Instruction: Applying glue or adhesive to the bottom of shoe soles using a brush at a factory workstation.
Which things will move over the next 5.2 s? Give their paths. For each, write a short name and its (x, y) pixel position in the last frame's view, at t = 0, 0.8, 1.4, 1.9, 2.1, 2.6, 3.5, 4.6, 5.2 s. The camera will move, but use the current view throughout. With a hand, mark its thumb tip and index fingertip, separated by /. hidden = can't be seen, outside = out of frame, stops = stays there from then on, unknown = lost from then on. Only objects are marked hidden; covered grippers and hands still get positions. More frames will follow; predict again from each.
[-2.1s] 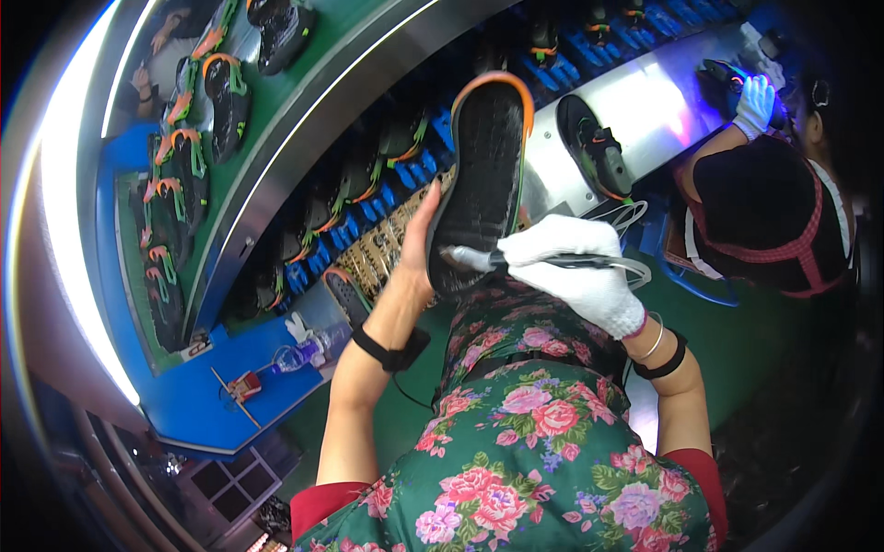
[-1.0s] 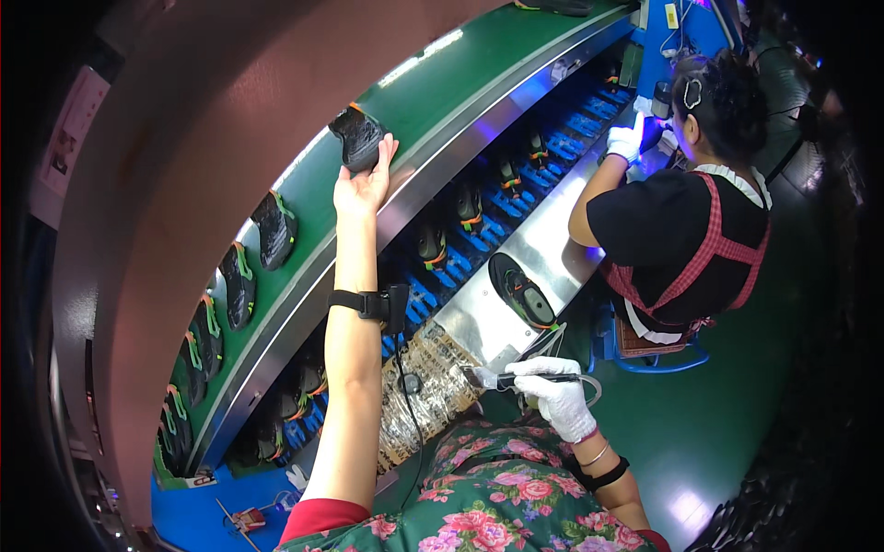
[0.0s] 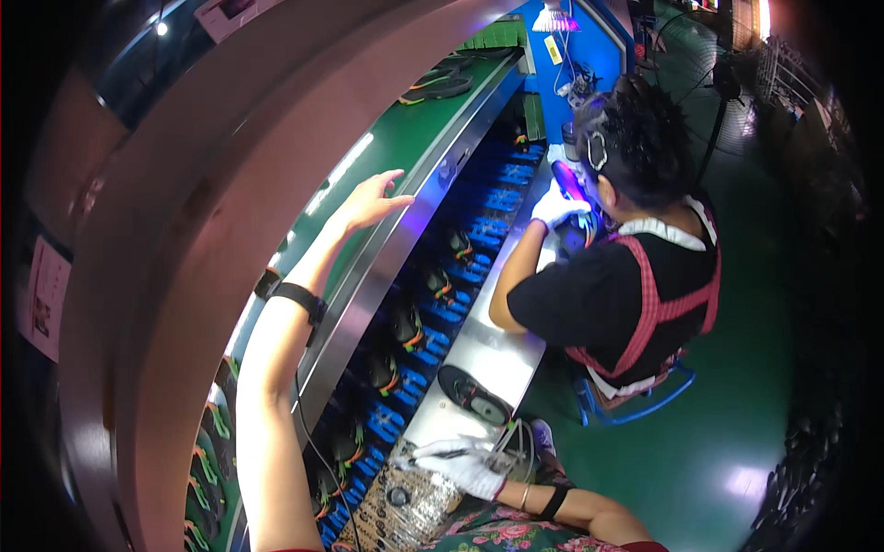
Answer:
glue brush with feed tube: (431, 457) hidden hidden hidden (426, 412) (409, 457) (413, 497) (345, 528) (324, 524)
black sole with orange and green trim: (437, 90) (437, 90) (429, 86) (416, 106) (402, 121) (332, 200) (297, 431) (370, 515) (368, 498)
black sole with orange and green trim: hidden (426, 73) (426, 73) (441, 72) (441, 91) (362, 175) hidden hidden hidden
left hand: (412, 201)/(401, 172) (475, 90)/(470, 73) (465, 83)/(440, 63) (455, 97)/(436, 87) (438, 126)/(426, 121) (380, 207)/(355, 220) (224, 451)/(218, 444) (319, 525)/(347, 496) (337, 522)/(373, 488)
right hand: (422, 465)/(417, 458) (459, 277)/(454, 273) (523, 202)/(517, 197) (449, 335)/(446, 332) (422, 391)/(419, 389) (399, 463)/(395, 459) (417, 493)/(409, 486) (351, 535)/(340, 525) (347, 541)/(322, 533)

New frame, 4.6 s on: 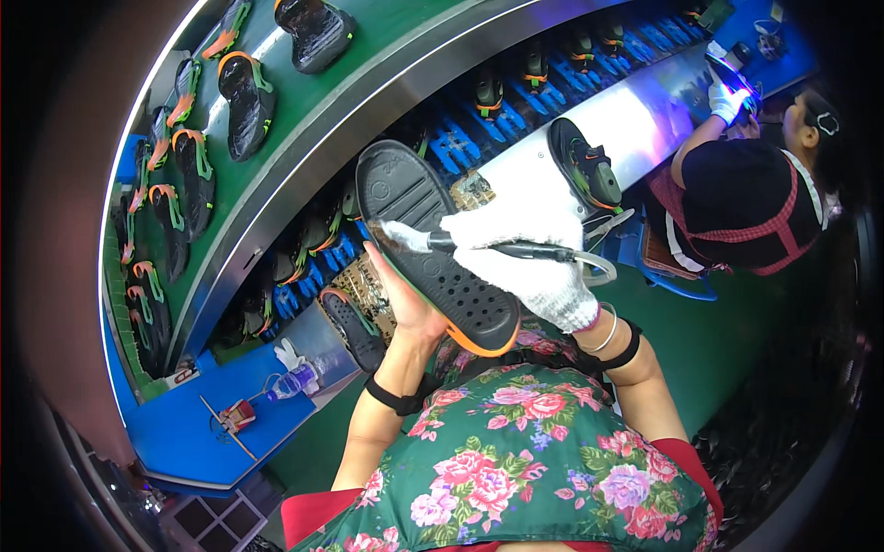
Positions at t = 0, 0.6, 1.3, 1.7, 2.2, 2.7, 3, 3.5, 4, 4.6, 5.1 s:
glue brush with feed tube: (463, 243) (434, 226) (432, 253) (442, 264) (461, 250) (456, 284) (461, 285) (467, 287) (471, 299) (483, 301) (481, 305)
black sole with orange and green trim: (435, 248) (443, 224) (422, 235) (412, 238) (412, 239) (404, 228) (395, 220) (383, 221) (378, 219) (376, 213) (381, 209)
left hand: (362, 246)/(418, 211) (391, 246)/(455, 211) (391, 255)/(440, 224) (383, 261)/(447, 238) (354, 249)/(438, 213) (348, 247)/(450, 217) (333, 240)/(437, 203) (318, 243)/(419, 190) (308, 243)/(421, 191) (311, 237)/(433, 209) (304, 236)/(426, 183)
right hand: (465, 258)/(458, 235) (458, 267)/(435, 241) (455, 288)/(434, 268) (462, 291)/(448, 275) (479, 290)/(464, 272) (476, 311)/(466, 298) (474, 313)/(464, 298) (483, 303)/(479, 292) (488, 315)/(485, 302) (496, 312)/(494, 300) (497, 320)/(494, 309)

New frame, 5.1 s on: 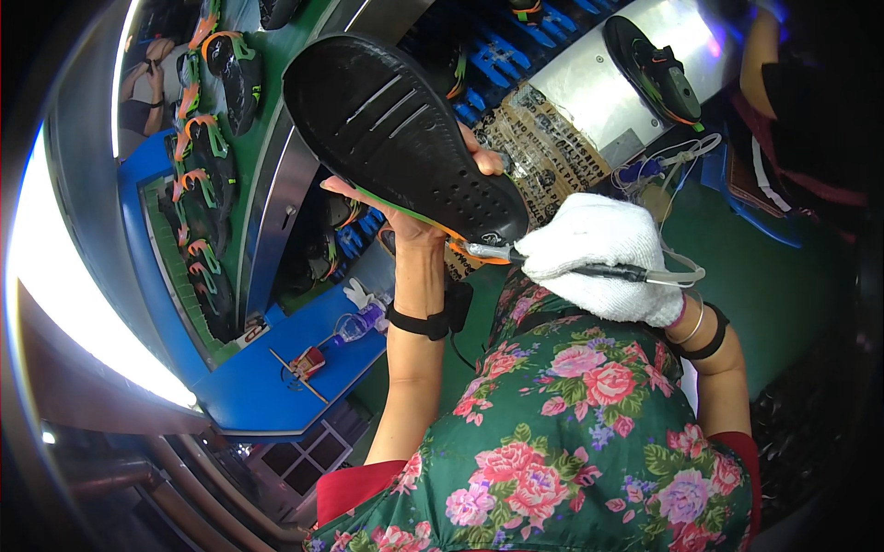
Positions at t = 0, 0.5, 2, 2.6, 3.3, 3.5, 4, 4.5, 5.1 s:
glue brush with feed tube: (525, 258) (530, 257) (534, 284) (574, 192) (569, 183) (548, 156) (542, 161) (525, 193) (505, 220)
black sole with orange and green trim: (407, 145) (421, 142) (516, 179) (527, 187) (510, 175) (515, 178) (515, 170) (479, 145) (427, 116)
left hand: (314, 199)/(438, 113) (324, 194)/(454, 116) (444, 125)/(530, 141) (511, 198)/(534, 175) (458, 182)/(542, 149) (463, 182)/(544, 155) (464, 177)/(548, 151) (435, 159)/(527, 108) (382, 133)/(487, 66)
right hand: (546, 276)/(540, 265) (549, 272)/(541, 257) (557, 297)/(542, 292) (582, 208)/(578, 194) (587, 210)/(583, 192) (583, 212)/(556, 175) (569, 225)/(555, 188) (557, 223)/(546, 204) (534, 250)/(524, 242)

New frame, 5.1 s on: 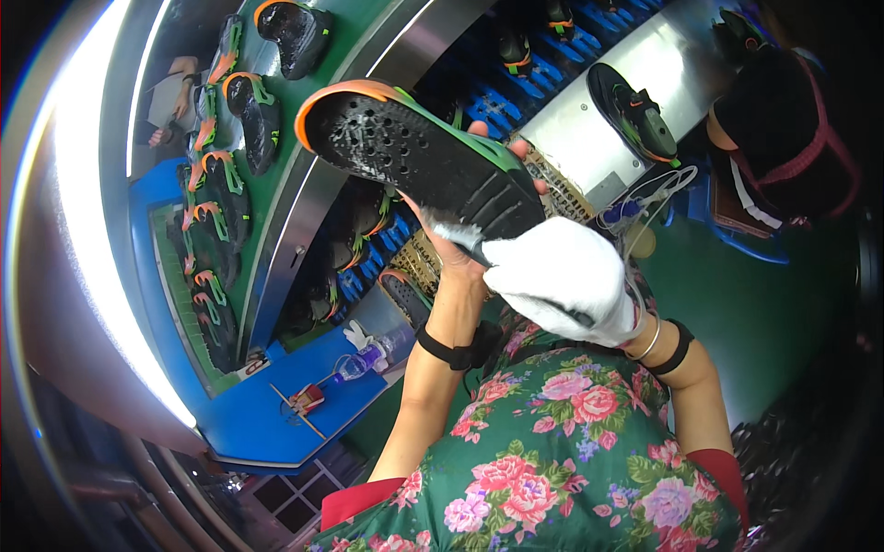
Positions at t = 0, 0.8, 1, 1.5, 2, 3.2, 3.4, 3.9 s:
glue brush with feed tube: (490, 254) (515, 266) (511, 296) (511, 298) (512, 284) (752, 250) (717, 208) (709, 182)
black sole with orange and green trim: (425, 166) (417, 171) (430, 170) (471, 174) (522, 178) outside outside outside
left hand: (387, 180)/(476, 121) (367, 192)/(451, 127) (371, 184)/(474, 128) (397, 177)/(506, 150) (462, 167)/(516, 166) outside outside unknown
right hand: (516, 280)/(506, 271) (532, 292)/(527, 280) (525, 320)/(521, 316) (532, 324)/(518, 311) (533, 318)/(517, 312) (763, 269)/(778, 261) (728, 221)/(729, 204) (723, 193)/(717, 172)

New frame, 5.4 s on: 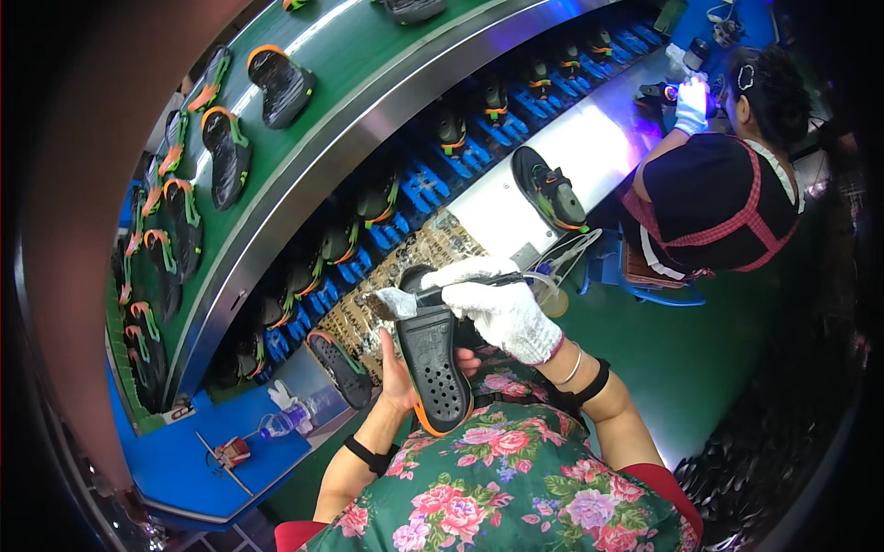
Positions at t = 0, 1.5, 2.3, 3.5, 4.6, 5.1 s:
glue brush with feed tube: (431, 295) (381, 304) (404, 315) (401, 318) (416, 350) (422, 344)
black sole with orange and green trim: (432, 352) (382, 306) (379, 298) (354, 284) (346, 280) (340, 273)
left hand: (370, 328)/(451, 326) (345, 323)/(389, 279) (325, 310)/(399, 282) (293, 305)/(383, 265) (279, 306)/(361, 249) (269, 308)/(371, 266)
right hand: (452, 298)/(434, 279) (407, 348)/(387, 329) (421, 348)/(404, 334) (419, 352)/(403, 340) (434, 366)/(426, 357) (438, 358)/(431, 348)

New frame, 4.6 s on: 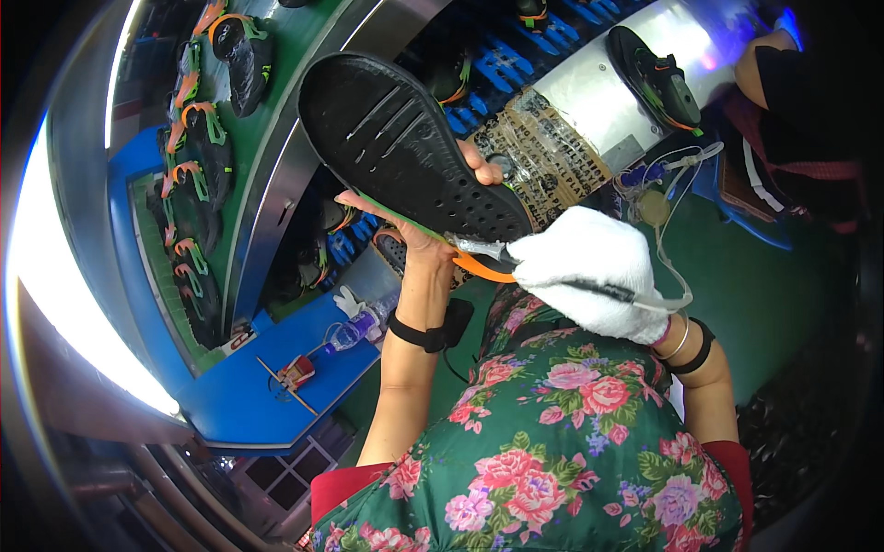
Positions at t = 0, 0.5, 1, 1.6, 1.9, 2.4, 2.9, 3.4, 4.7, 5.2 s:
glue brush with feed tube: (517, 258) (523, 249) (515, 258) (525, 261) (524, 260) (528, 309) (562, 204) (552, 205) (504, 199) (531, 193)
black sole with orange and green trim: (414, 163) (405, 153) (415, 142) (435, 143) (500, 158) (529, 193) (518, 183) (505, 167) (475, 141) (442, 131)
left hand: (327, 210)/(434, 123) (313, 214)/(450, 144) (317, 201)/(447, 110) (333, 178)/(470, 111) (379, 145)/(520, 137) (469, 133)/(545, 164) (506, 192)/(532, 179) (434, 189)/(497, 168) (424, 158)/(526, 110) (394, 144)/(495, 82)
right hand: (539, 281)/(530, 269) (543, 270)/(537, 256) (533, 282)/(530, 274) (540, 281)/(534, 272) (545, 292)/(530, 278) (552, 322)/(537, 318) (568, 223)/(564, 206) (568, 231)/(565, 219) (530, 237)/(515, 219) (547, 243)/(536, 225)

